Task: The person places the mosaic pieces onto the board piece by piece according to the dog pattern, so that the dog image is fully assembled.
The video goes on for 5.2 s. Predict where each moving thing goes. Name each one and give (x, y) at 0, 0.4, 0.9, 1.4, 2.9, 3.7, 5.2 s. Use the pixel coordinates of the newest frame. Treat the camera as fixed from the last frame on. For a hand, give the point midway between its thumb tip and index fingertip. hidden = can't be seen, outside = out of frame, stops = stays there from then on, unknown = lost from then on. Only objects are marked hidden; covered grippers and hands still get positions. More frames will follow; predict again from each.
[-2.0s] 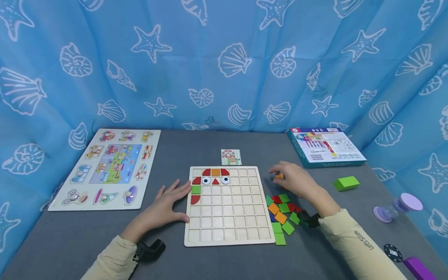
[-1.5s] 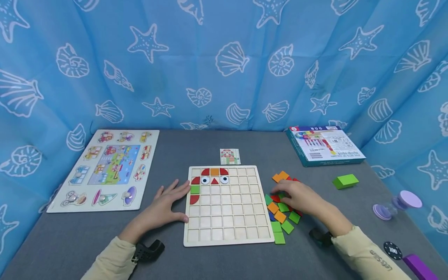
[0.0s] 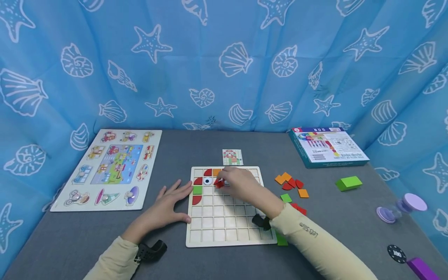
red quarter-circle tile: (219, 184) (208, 188) stops
red quarter-circle tile: (294, 205) (294, 205) (294, 205) (294, 205) (294, 205) (292, 204) (208, 199)
right hand: (224, 187) (210, 191) (213, 191) (267, 181) (294, 208) (297, 207) (214, 200)

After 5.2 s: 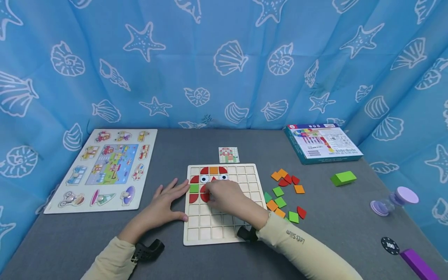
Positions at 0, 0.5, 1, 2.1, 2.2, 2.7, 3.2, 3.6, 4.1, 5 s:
red quarter-circle tile: (288, 179) (288, 179) (288, 179) (288, 179) (288, 179) (288, 179) (289, 177) (255, 177) (224, 185) (225, 188)
right hand: (211, 198) (209, 198) (208, 200) (278, 180) (286, 183) (293, 179) (291, 179) (257, 180) (227, 188) (237, 185)

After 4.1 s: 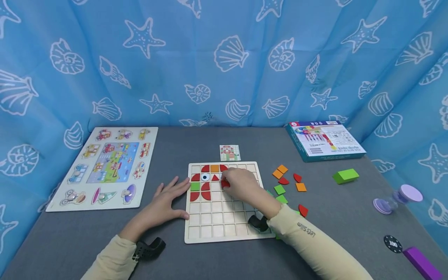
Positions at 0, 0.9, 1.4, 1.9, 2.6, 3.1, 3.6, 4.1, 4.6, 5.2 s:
red quarter-circle tile: (283, 181) (283, 181) (283, 181) (283, 178) (229, 193) (225, 194) stops
orange square tile: (277, 173) (277, 173) (277, 173) (277, 173) (277, 173) (277, 173) (277, 173) (277, 173) (275, 173) (225, 199)
right hand: (228, 186) (238, 183) (287, 181) (285, 181) (233, 195) (229, 196) (251, 184) (282, 176) (276, 175) (228, 200)

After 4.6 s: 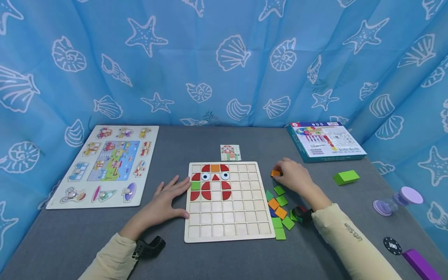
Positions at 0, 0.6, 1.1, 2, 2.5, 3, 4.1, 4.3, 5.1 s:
orange square tile: (276, 173) (225, 199) (219, 197) (217, 195) stops
green square tile: (279, 190) (279, 190) (279, 190) (279, 190) (279, 190) hidden (269, 186) (248, 190) (216, 204)
right hand: (277, 175) (228, 200) (221, 199) (220, 197) (224, 196) (243, 186) (273, 189) (252, 192) (222, 206)

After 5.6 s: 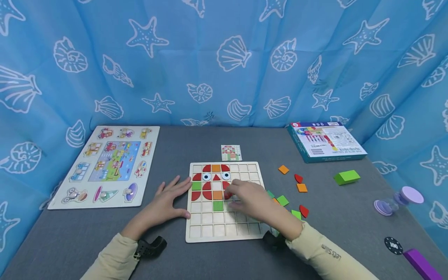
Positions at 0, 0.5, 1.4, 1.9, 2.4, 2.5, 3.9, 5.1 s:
green square tile: (283, 201) (283, 201) (282, 197) (244, 203) (220, 217) stops
green square tile: (296, 215) (296, 215) (296, 215) (296, 215) (296, 215) (296, 215) (296, 214) (220, 227)
right hand: (233, 202) (280, 201) (285, 200) (247, 206) (223, 219) (222, 220) (298, 219) (222, 229)

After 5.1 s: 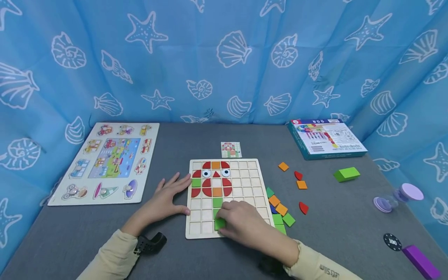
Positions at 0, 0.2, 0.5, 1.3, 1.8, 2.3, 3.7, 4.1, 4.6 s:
orange square tile: (281, 209) (281, 209) (281, 209) (281, 209) (282, 209) (284, 206) (228, 202) stops
right hand: (222, 226) (220, 229) (219, 230) (281, 204) (284, 209) (286, 208) (232, 203) (240, 201) (277, 202)

